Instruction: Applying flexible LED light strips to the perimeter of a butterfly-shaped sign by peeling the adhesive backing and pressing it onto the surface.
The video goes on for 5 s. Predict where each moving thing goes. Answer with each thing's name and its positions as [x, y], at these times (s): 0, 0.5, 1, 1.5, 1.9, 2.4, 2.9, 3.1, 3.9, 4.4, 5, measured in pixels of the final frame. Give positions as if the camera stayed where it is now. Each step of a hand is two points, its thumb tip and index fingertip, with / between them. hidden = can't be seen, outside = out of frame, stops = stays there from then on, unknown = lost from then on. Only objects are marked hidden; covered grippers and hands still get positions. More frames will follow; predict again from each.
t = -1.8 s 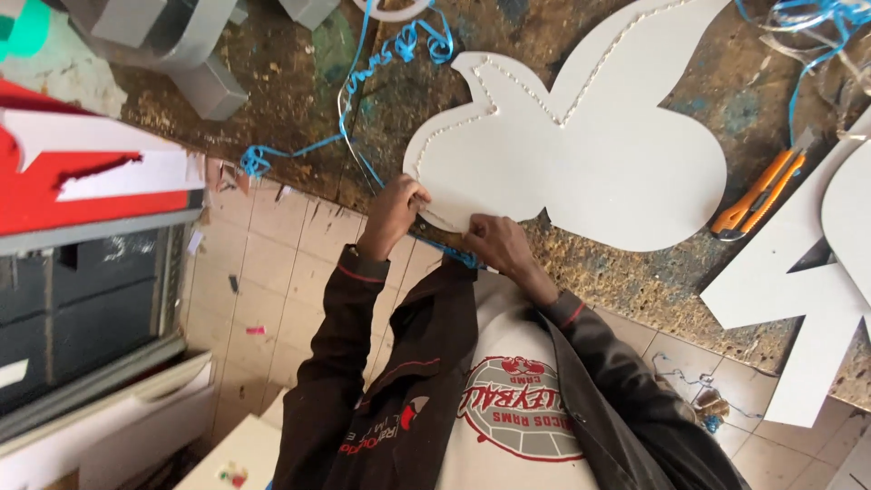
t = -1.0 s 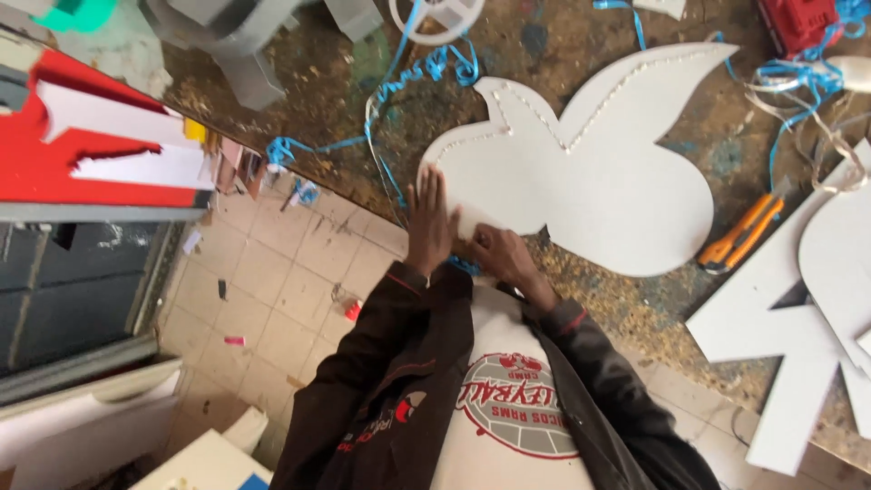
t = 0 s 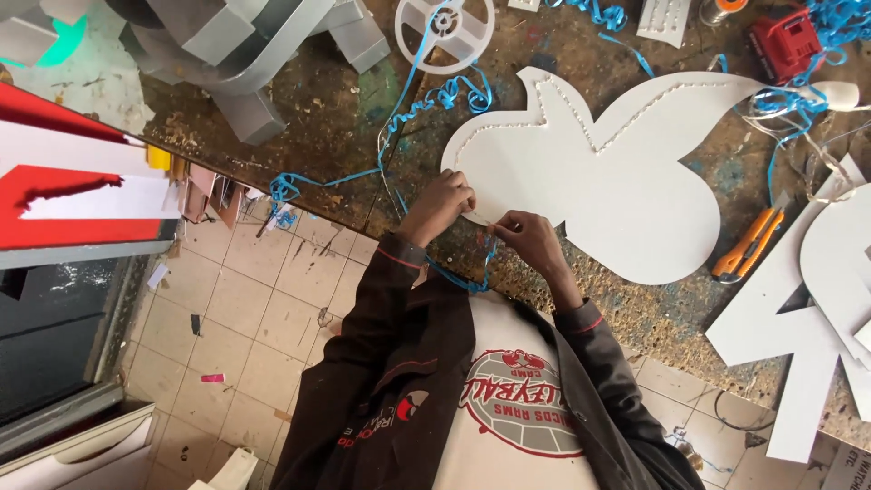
flexible white LED strip: [482, 218] [484, 209] [474, 209] [475, 206] [484, 210] [499, 209] [498, 209] [498, 212] [514, 215] [524, 217] [525, 217]
blue adhesive backing ribbon: [476, 283] [476, 283] [476, 283] [476, 283] [476, 283] [476, 283] [476, 283] [476, 283] [476, 283] [526, 260] [625, 261]
left hand: [475, 206]/[466, 207] [472, 205]/[466, 208] [468, 202]/[467, 205] [471, 202]/[469, 204] [472, 201]/[470, 203] [473, 200]/[469, 199] [469, 212]/[462, 207] [474, 220]/[468, 207] [507, 231]/[497, 212] [505, 222]/[504, 218] [494, 258]/[482, 252]
right hand: [489, 229]/[494, 233] [500, 210]/[502, 210] [478, 208]/[483, 207] [476, 211]/[492, 219] [493, 215]/[505, 229] [529, 212]/[548, 222] [528, 215]/[545, 225] [528, 219]/[543, 227] [529, 219]/[543, 226] [547, 211]/[558, 225] [733, 239]/[713, 255]

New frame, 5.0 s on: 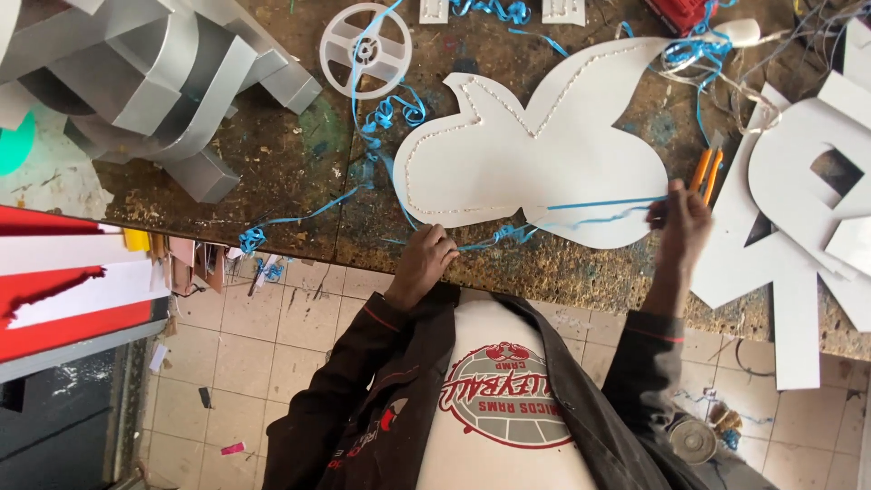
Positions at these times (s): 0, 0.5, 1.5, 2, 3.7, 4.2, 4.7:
flexible white LED strip: [483, 208] [474, 189] [565, 162] [609, 143] [602, 112] [600, 145] [598, 175]
blue adhesive backing ribbon: [572, 222] [554, 225] stops
plastic reel with blue-backed LED strip: hidden hidden outside outside [386, 9] [337, 11] [288, 12]
left hand: [463, 255]/[451, 251] [528, 301]/[529, 297] [408, 33]/[424, 33] [550, 188]/[562, 194] [369, 24]/[383, 1] outside [469, 134]/[469, 135]
right hand: [675, 180]/[663, 200] [575, 186]/[601, 169] [758, 322]/[738, 325] [590, 192]/[549, 138] unknown

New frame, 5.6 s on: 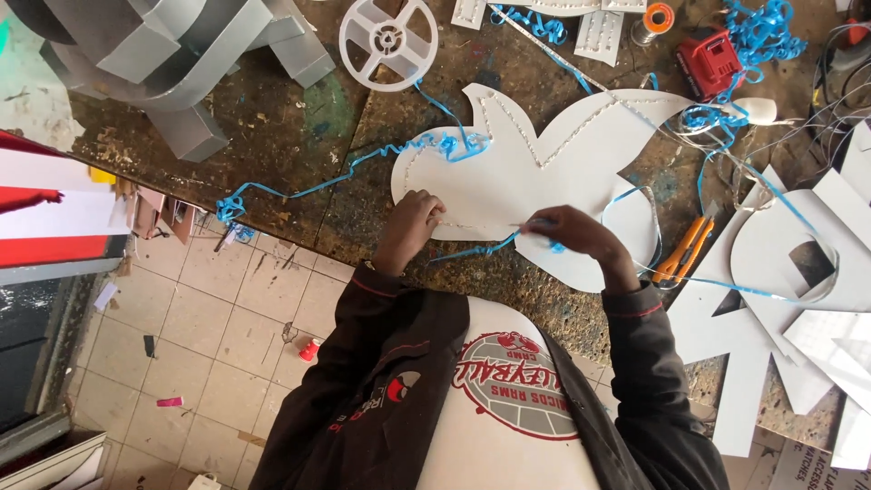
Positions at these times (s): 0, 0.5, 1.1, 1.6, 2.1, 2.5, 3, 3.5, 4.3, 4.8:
flexible white LED strip: [483, 227] [505, 230] [490, 222] [489, 222] [488, 220] [488, 223] [496, 220] [498, 217] [507, 210] [531, 219]
blue adhesive backing ribbon: [544, 241] [515, 235] [551, 242] [551, 242] [551, 242] [551, 242] [551, 242] [551, 242] [551, 242] [570, 254]
left hand: [440, 224]/[442, 214] [483, 232]/[481, 228] [490, 225]/[483, 221] [475, 217]/[478, 211] [466, 215]/[471, 214] [471, 221]/[470, 221] [481, 235]/[489, 222] [487, 241]/[498, 218] [509, 216]/[507, 214] [524, 214]/[519, 210]
right hand: [525, 231]/[524, 232] [532, 239]/[531, 230] [494, 218]/[499, 234] [505, 219]/[508, 231] [507, 218]/[516, 228] [506, 220]/[515, 230] [508, 219]/[515, 227] [504, 217]/[514, 222] [508, 200]/[525, 220] [544, 220]/[537, 230]

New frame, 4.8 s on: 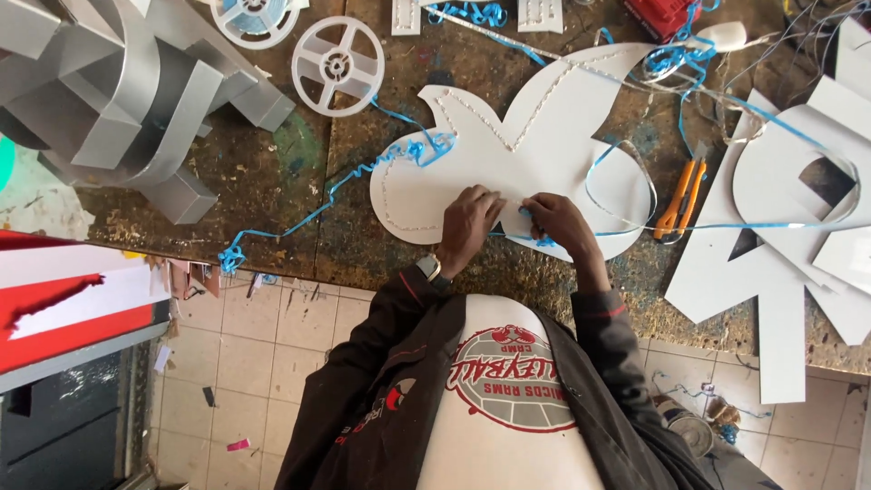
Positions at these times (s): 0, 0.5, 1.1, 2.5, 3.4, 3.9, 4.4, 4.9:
flexible white LED strip: [513, 203] [545, 222] [511, 212] [508, 209] [519, 219] [523, 222] [530, 230] [537, 240]
blue adhesive backing ribbon: [539, 231] [648, 276] [644, 245] stops
left hand: [504, 200]/[499, 197] [500, 202]/[505, 198] [508, 198]/[511, 196] [509, 194]/[505, 195] [508, 198]/[503, 196] [518, 210]/[513, 206] [529, 220]/[527, 221] [534, 232]/[531, 228]
right hand: [527, 200]/[524, 212] [627, 280]/[629, 262] [523, 194]/[517, 206] [506, 213]/[516, 222] [531, 233]/[543, 257] [527, 234]/[539, 255] [531, 233]/[543, 254] [541, 244]/[546, 257]

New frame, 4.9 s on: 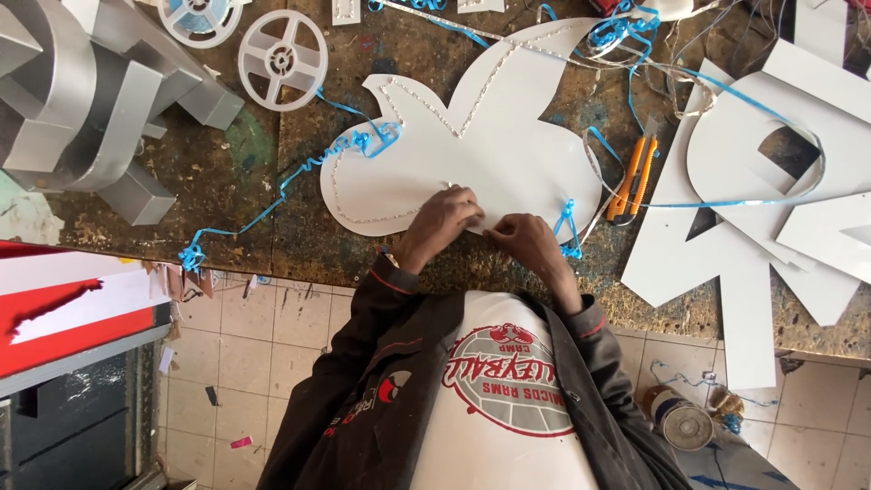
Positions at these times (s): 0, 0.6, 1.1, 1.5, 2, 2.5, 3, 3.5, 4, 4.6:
white butterfly-shaped sign panel: [460, 157] [460, 157] [460, 157] [460, 157] [460, 157] [460, 157] [460, 157] [460, 157] [460, 157] [395, 158]
flexible white LED strip: [483, 227] [496, 224] [504, 222] [491, 223] [486, 226] [503, 226] [505, 225] [507, 226] [510, 230] [441, 248]
blue adhesive backing ribbon: [568, 234] [568, 234] [568, 234] [568, 234] [568, 234] [568, 234] [568, 234] [568, 234] [562, 272] [592, 245]
left hand: [482, 220]/[480, 216] [486, 223]/[485, 219] [486, 221]/[484, 217] [470, 225]/[473, 204] [474, 215]/[472, 214] [475, 213]/[472, 215] [484, 211]/[478, 203] [493, 232]/[492, 207] [496, 243]/[501, 201] [420, 244]/[423, 217]
right hand: [483, 231]/[492, 244] [508, 233]/[518, 237] [522, 226]/[535, 234] [511, 234]/[522, 243] [502, 243]/[513, 250] [527, 239]/[543, 249] [531, 236]/[543, 244] [532, 237]/[546, 244] [526, 238]/[543, 249] [570, 251]/[581, 221]

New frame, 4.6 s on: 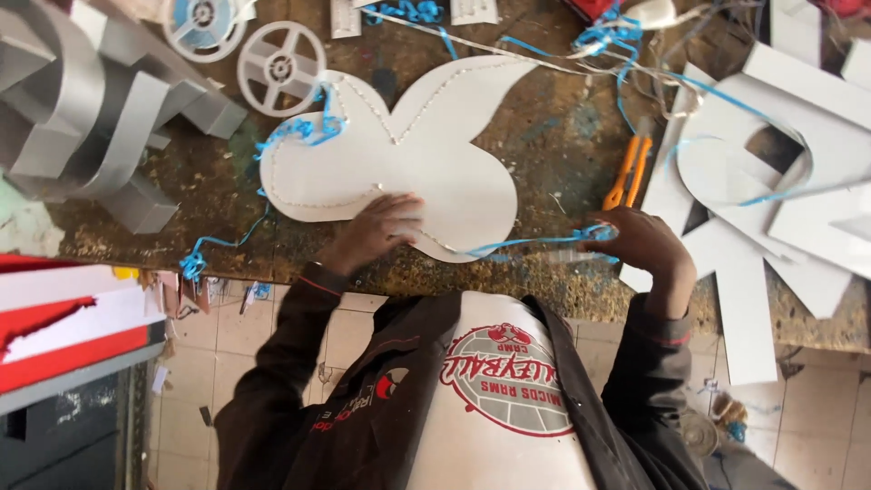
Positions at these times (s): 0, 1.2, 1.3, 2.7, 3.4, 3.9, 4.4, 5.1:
flexible white LED strip: [442, 246] [456, 251] [459, 249] [460, 250] [471, 244] [472, 240] [471, 240] [483, 234]
blue adhesive backing ribbon: [592, 234] [564, 226] stops
left hand: [421, 243]/[423, 218] [449, 243]/[443, 236] [450, 249]/[443, 241] [451, 241]/[445, 239] [464, 248]/[456, 248] [465, 246]/[454, 243] [460, 238]/[450, 233] [475, 233]/[478, 230]
right hand: [569, 245]/[579, 217] [466, 256]/[474, 258] [472, 256]/[481, 259] [471, 252]/[479, 253] [476, 241]/[490, 242] [481, 232]/[493, 231] stops

